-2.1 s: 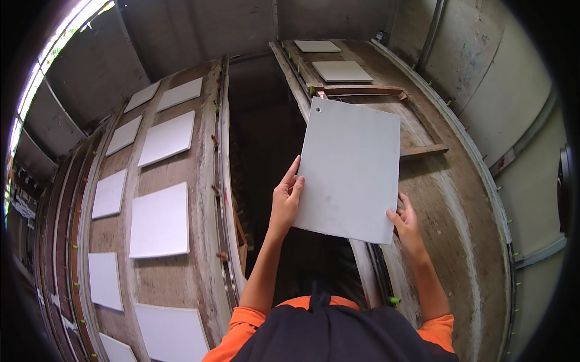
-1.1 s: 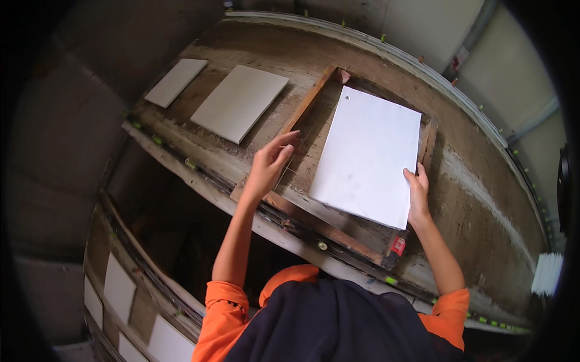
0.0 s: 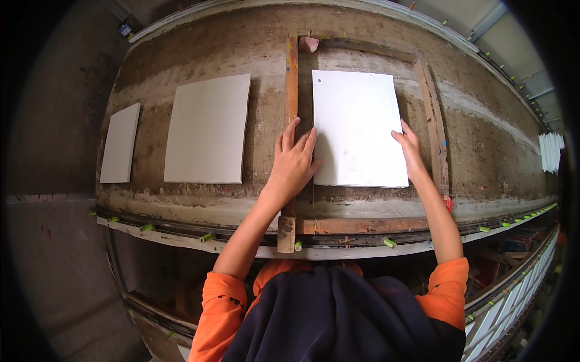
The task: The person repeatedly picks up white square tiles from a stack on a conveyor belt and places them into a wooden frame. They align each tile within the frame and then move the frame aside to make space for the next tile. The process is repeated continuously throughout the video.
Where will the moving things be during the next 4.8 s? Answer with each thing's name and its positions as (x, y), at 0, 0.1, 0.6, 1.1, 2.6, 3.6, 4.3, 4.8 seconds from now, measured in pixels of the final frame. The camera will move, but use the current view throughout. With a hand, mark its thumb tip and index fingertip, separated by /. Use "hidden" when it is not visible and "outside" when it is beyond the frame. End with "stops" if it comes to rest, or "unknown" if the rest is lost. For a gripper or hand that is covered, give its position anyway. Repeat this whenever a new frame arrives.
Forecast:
wooden frame: (364, 132) (364, 132) (364, 132) (364, 132) (364, 132) (365, 134) (442, 117) (457, 142)
left hand: (317, 160)/(314, 129) (318, 160)/(314, 129) (316, 163)/(315, 136) (329, 177)/(312, 139) (348, 86)/(322, 63) (290, 133)/(281, 99) (360, 92)/(368, 52) (407, 130)/(412, 105)
right hand: (391, 131)/(397, 120) (392, 131)/(397, 120) (388, 132)/(394, 121) (383, 134)/(394, 122) (358, 87)/(363, 70) (427, 147)/(435, 120) (480, 124)/(494, 103) (480, 150)/(490, 134)

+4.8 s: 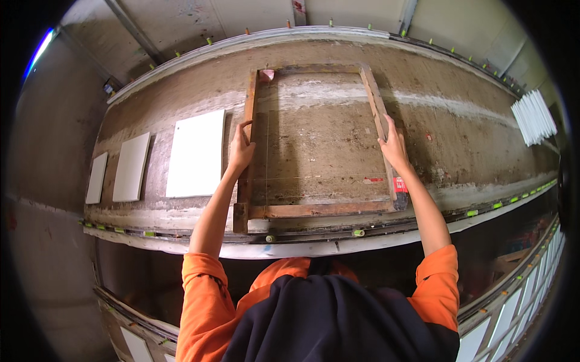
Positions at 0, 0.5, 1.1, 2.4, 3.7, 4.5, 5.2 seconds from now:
wooden frame: (317, 138) (324, 145) (332, 147) (335, 137) stops
left hand: (251, 145)/(249, 122) (257, 156)/(259, 136) (277, 157)/(271, 139) (462, 253)/(468, 248) (541, 184)/(542, 176) (552, 139)/(550, 128) (551, 121)/(546, 114)
right hand: (380, 139)/(387, 114) (389, 146)/(390, 123) (399, 149)/(397, 126) (484, 282)/(489, 278) (544, 219)/(546, 216) unknown

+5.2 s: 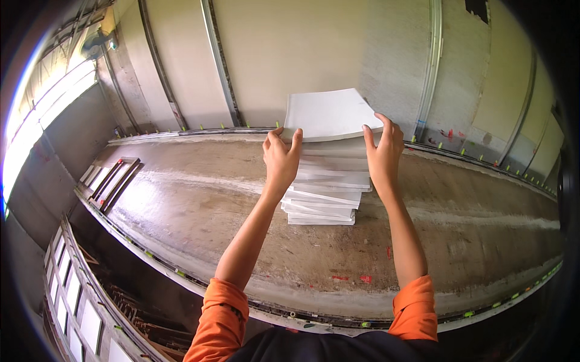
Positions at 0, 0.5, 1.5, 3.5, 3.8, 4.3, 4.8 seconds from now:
plain white tile: (330, 115) (215, 122) (105, 235) (121, 180) (122, 185) (122, 190) (123, 189)
left hand: (301, 132)/(280, 130) (181, 169)/(172, 159) (99, 258)/(93, 254) (102, 187)/(103, 182) (107, 187)/(109, 182) stops
right hand: (367, 128)/(378, 114) (253, 153)/(267, 126) (112, 225)/(116, 214) (118, 179)/(126, 176) (118, 183)/(127, 180) (118, 188)/(126, 185) (119, 187)/(128, 184)

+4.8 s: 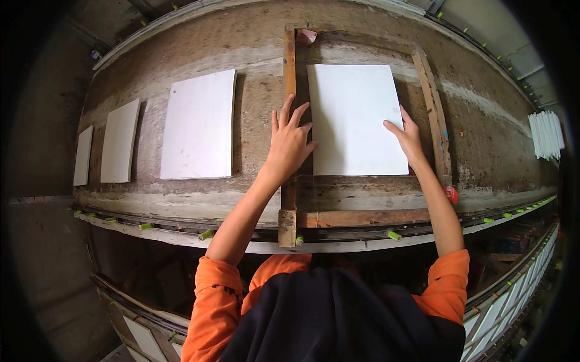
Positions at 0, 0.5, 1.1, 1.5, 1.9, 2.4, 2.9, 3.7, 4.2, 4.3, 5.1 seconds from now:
wooden frame: (364, 124) (364, 124) (364, 124) (364, 124) (364, 124) (364, 124) (364, 124) (372, 126) (429, 111) (448, 118) (461, 141)
plain white tile: (356, 119) (357, 122) (351, 119) (354, 117) (354, 121) (353, 124) (354, 121) (368, 120) stops
left hand: (315, 142)/(311, 126) (311, 141)/(308, 135) (314, 152)/(309, 133) (356, 164)/(327, 117) (351, 125)/(329, 77) (348, 90)/(315, 61) (361, 144)/(342, 107) (292, 133)/(272, 103) (350, 106)/(334, 73) (386, 113)/(372, 80) (415, 140)/(408, 114)
right hand: (383, 122)/(395, 108) (382, 127)/(399, 111) (375, 132)/(390, 111) (369, 133)/(373, 108) (349, 99)/(344, 80) (356, 76)/(368, 60) (371, 137)/(381, 113) (430, 138)/(448, 110) (468, 120)/(483, 97) (480, 126)/(493, 107) (486, 148)/(492, 135)

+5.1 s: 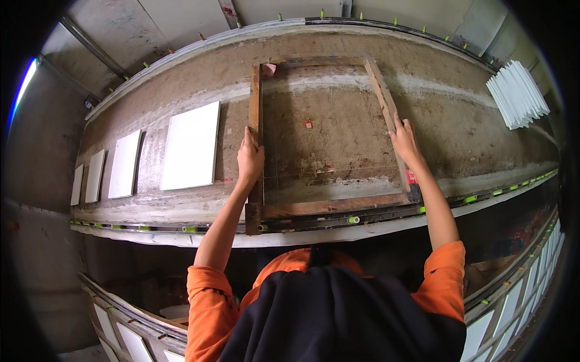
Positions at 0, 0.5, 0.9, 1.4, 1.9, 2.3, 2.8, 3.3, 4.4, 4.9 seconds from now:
wooden frame: (326, 134) (325, 135) (337, 126) stops
plain white tile: hidden hidden hidden (536, 89) (536, 89) (536, 89) (536, 89) (536, 89) (519, 106) (460, 162)
left hand: (258, 150)/(243, 128) (275, 151)/(256, 125) (304, 164)/(288, 138) (432, 218)/(441, 213) (498, 217)/(507, 214) (507, 185)/(511, 177) (512, 163)/(514, 152) (542, 111)/(537, 99) (525, 154)/(519, 137) (466, 231)/(453, 230)
right hand: (389, 133)/(395, 114) (393, 141)/(395, 117) (394, 170)/(402, 146) (470, 240)/(474, 232) (501, 247)/(505, 244) (526, 209)/(528, 203) (546, 161)/(547, 156) (547, 110)/(546, 105) (537, 117)/(524, 102) (479, 139)/(469, 134)

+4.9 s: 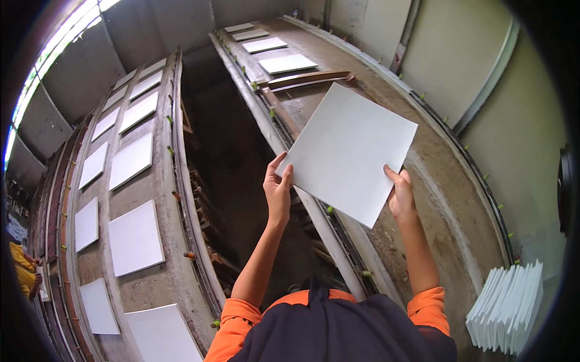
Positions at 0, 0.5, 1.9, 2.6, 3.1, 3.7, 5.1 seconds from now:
plain white tile: (350, 153) (342, 121) (334, 126) (328, 115) (327, 114) (328, 113) (326, 109)
left hand: (290, 165)/(287, 154) (288, 118)/(294, 107) (313, 92)/(322, 87) (311, 97)/(321, 90) (307, 109)/(321, 97) (324, 110)/(335, 98) (311, 116)/(324, 104)
right hand: (387, 166)/(386, 163) (365, 133)/(367, 134) (349, 121)/(360, 132) (346, 121)/(359, 134) (344, 123)/(357, 128) (333, 115)/(342, 108) (318, 114)/(331, 109)

